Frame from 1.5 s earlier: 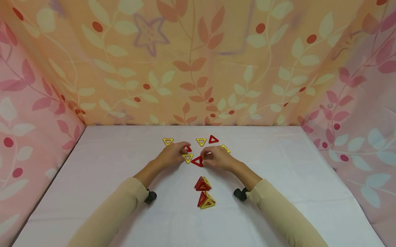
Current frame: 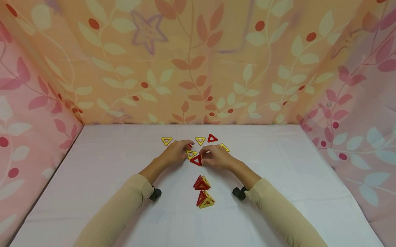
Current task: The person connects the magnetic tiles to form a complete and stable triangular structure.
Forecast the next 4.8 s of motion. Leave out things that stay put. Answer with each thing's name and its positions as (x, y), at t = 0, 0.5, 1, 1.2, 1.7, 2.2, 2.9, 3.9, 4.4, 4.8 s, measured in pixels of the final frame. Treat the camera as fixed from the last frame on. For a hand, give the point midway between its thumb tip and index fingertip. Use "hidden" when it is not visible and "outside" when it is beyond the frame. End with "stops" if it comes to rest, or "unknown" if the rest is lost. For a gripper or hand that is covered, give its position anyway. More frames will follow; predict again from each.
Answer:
yellow triangular magnetic tile: (192, 154) (192, 154) (193, 153) (193, 153) (195, 155) (196, 156) (198, 157) (198, 157) (198, 157) (200, 160)
left hand: (190, 151) (191, 150) (191, 150) (191, 150) (193, 152) (193, 157) stops

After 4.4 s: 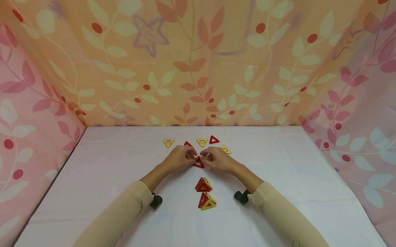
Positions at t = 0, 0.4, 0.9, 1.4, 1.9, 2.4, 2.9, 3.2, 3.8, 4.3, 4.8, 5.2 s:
red triangular magnetic tile: (187, 143) (187, 143) (187, 143) (187, 143) (188, 146) (188, 148) (191, 155) (193, 157) (196, 159) stops
left hand: (195, 160) (195, 159) (199, 158) (194, 147) (186, 144) (187, 146) (190, 152) (192, 154) (194, 156) (195, 155) stops

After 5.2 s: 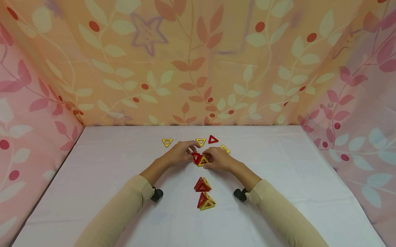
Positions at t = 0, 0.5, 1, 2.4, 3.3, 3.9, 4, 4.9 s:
red triangular magnetic tile piece: (202, 161) (202, 161) (203, 161) (203, 163) (201, 170) stops
yellow triangular magnetic tile: (204, 161) (203, 161) (204, 161) (203, 163) (201, 171) stops
red triangular magnetic tile: (196, 158) (197, 159) (199, 159) (200, 161) (199, 169) stops
left hand: (196, 153) (197, 153) (200, 154) (200, 159) (199, 167) (188, 153) (182, 147) (163, 141)
right hand: (202, 162) (202, 162) (202, 162) (203, 163) (202, 171) (213, 158) (218, 153) (224, 150)

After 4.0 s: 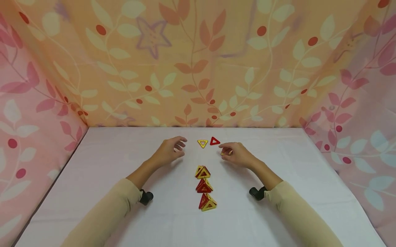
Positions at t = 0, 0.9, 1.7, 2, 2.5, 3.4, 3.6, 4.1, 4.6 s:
yellow triangular magnetic tile: (170, 143) (170, 144) (177, 148) (180, 149) (187, 152) (196, 155) stops
yellow triangular magnetic tile: (226, 152) (225, 151) (221, 153) (218, 155) (213, 155) (206, 155) stops
left hand: (184, 148) (165, 142) (173, 145) (179, 146) (187, 149) (196, 152) stops
right hand: (220, 154) (226, 151) (221, 153) (218, 154) (212, 155) (205, 155) stops

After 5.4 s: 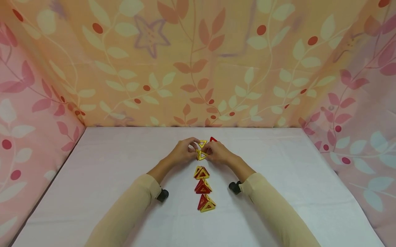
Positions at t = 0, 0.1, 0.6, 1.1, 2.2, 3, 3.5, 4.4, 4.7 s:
right hand: (202, 156) (203, 156) (203, 156) (204, 143) (201, 143) (202, 144) (204, 145) (205, 148) (204, 151)

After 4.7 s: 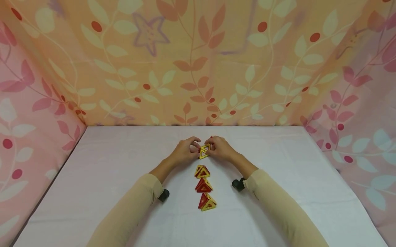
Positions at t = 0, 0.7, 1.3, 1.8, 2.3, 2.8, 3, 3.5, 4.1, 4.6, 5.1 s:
red triangular magnetic tile: (213, 138) (213, 138) (213, 138) (213, 138) (213, 138) (213, 138) (213, 138) (213, 138) (214, 141) (213, 143) (212, 148)
right hand: (204, 150) (205, 148) (203, 147) (204, 151) (203, 152) (204, 152) (206, 152) (204, 150) (217, 139) (214, 142) (211, 147)

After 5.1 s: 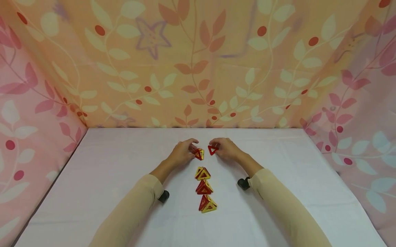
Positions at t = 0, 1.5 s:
right hand: (212, 149) (206, 154)

